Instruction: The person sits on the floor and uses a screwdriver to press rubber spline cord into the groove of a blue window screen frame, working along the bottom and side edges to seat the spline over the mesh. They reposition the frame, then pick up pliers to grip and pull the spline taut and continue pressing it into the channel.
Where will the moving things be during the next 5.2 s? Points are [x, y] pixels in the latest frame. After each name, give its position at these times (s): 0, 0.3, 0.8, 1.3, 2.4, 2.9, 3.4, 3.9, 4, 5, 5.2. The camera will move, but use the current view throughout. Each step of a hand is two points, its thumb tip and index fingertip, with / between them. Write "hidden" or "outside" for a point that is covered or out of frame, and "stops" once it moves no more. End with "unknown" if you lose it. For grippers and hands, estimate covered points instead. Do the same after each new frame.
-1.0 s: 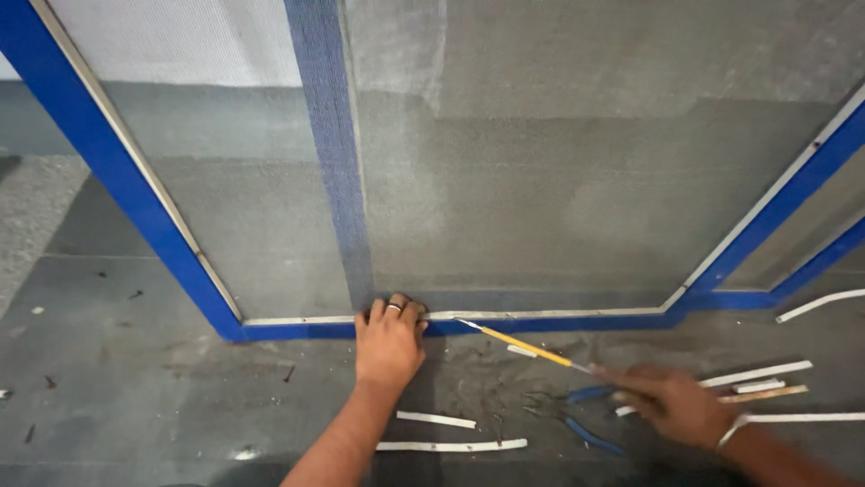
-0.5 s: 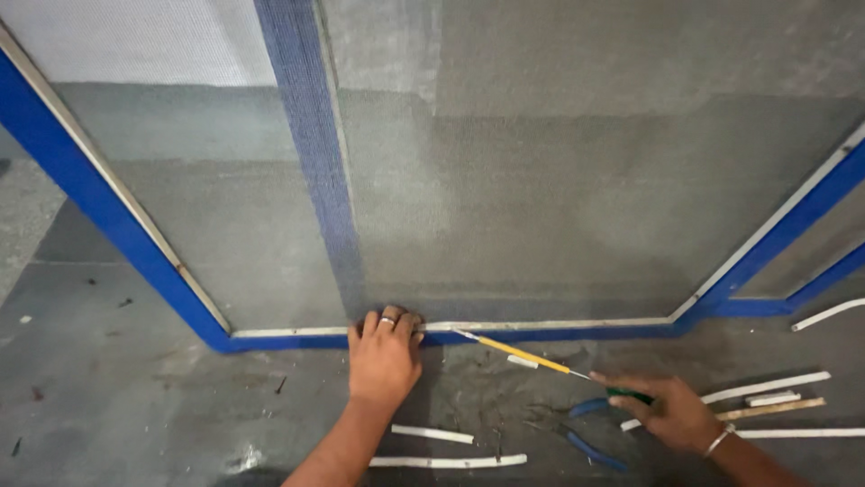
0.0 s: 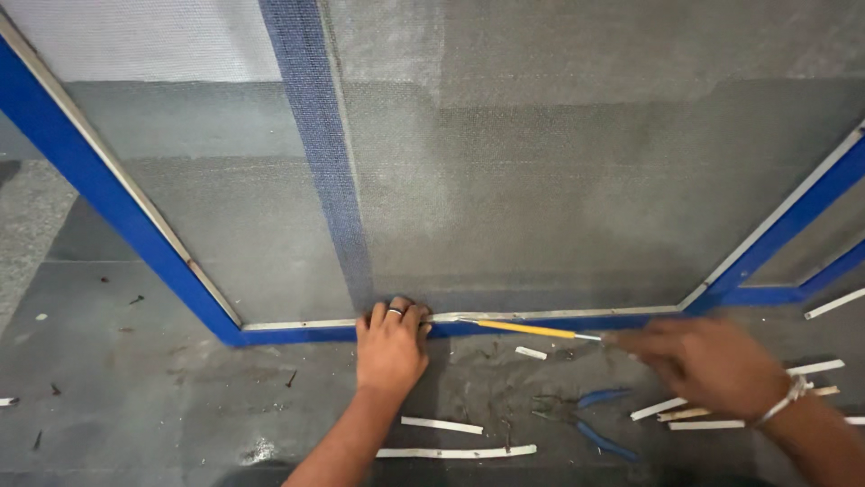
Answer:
screwdriver with green handle and yellow shaft: [568, 334] [568, 346] [562, 343] [558, 338] [562, 333] [552, 343] [559, 334] [626, 342] [624, 343] [525, 346] [527, 312]
left hand: [425, 327]/[424, 314] [425, 329]/[424, 315] [423, 326]/[422, 311] [421, 326]/[420, 312] [425, 324]/[425, 309] [425, 325]/[423, 310] [423, 317]/[423, 304] [421, 320]/[422, 305] [420, 324]/[423, 306] [493, 338]/[484, 288] [567, 291]/[561, 244]
right hand: [663, 365]/[615, 342] [641, 376]/[598, 345] [618, 371]/[596, 347] [623, 369]/[592, 341] [627, 359]/[591, 331] [595, 385]/[583, 338] [619, 366]/[594, 331] [704, 379]/[688, 339] [701, 380]/[685, 338] [552, 353]/[554, 319] [435, 336]/[441, 242]

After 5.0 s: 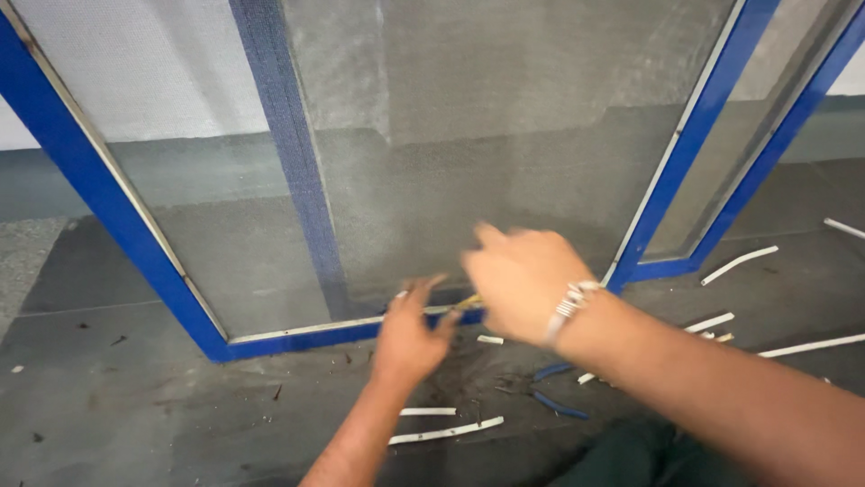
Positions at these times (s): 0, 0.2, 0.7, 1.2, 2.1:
screwdriver with green handle and yellow shaft: [469, 302] [469, 279] [470, 233] [492, 232] [483, 227]
blue-handled pliers: [538, 387] [538, 387] [534, 391] [730, 136] [551, 205]
left hand: [451, 318]/[439, 279] [496, 260]/[488, 228] [502, 233]/[499, 238] [522, 233]/[517, 241] [511, 232]/[506, 235]
right hand: [489, 303]/[487, 279] [398, 279]/[395, 211] [561, 421]/[548, 368] [676, 183]/[695, 159] [582, 225]/[560, 198]

